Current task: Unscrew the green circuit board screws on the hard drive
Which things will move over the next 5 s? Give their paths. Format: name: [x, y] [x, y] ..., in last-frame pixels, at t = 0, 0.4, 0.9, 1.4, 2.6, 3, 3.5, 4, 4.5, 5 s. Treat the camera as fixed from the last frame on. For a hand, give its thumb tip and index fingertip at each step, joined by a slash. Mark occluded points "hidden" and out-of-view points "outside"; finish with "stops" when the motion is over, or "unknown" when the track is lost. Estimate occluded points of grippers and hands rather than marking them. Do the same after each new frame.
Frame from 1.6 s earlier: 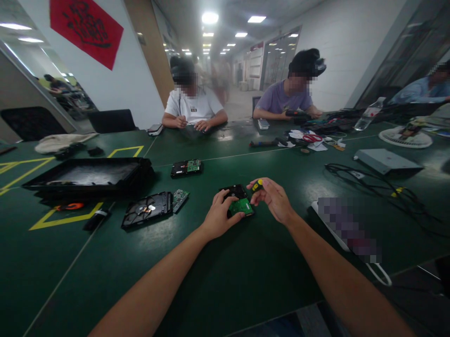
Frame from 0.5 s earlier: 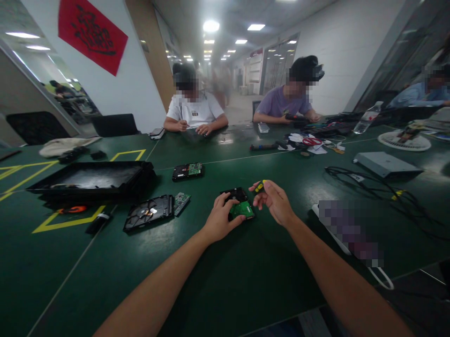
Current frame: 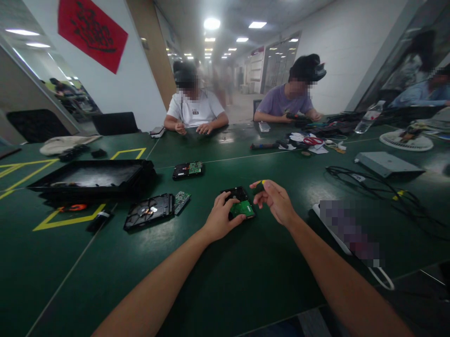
yellow and black screwdriver: [259, 187] [260, 186] [262, 186] [246, 180] [250, 177] [248, 176] [247, 174] [249, 174] stops
right hand: [265, 182]/[256, 185] [267, 181]/[256, 182] [263, 181]/[259, 178] [247, 180]/[244, 182] [250, 175]/[249, 175] [247, 174]/[245, 175] [248, 174]/[244, 175] [251, 173]/[245, 172] [250, 172]/[249, 171] [253, 172]/[244, 172]

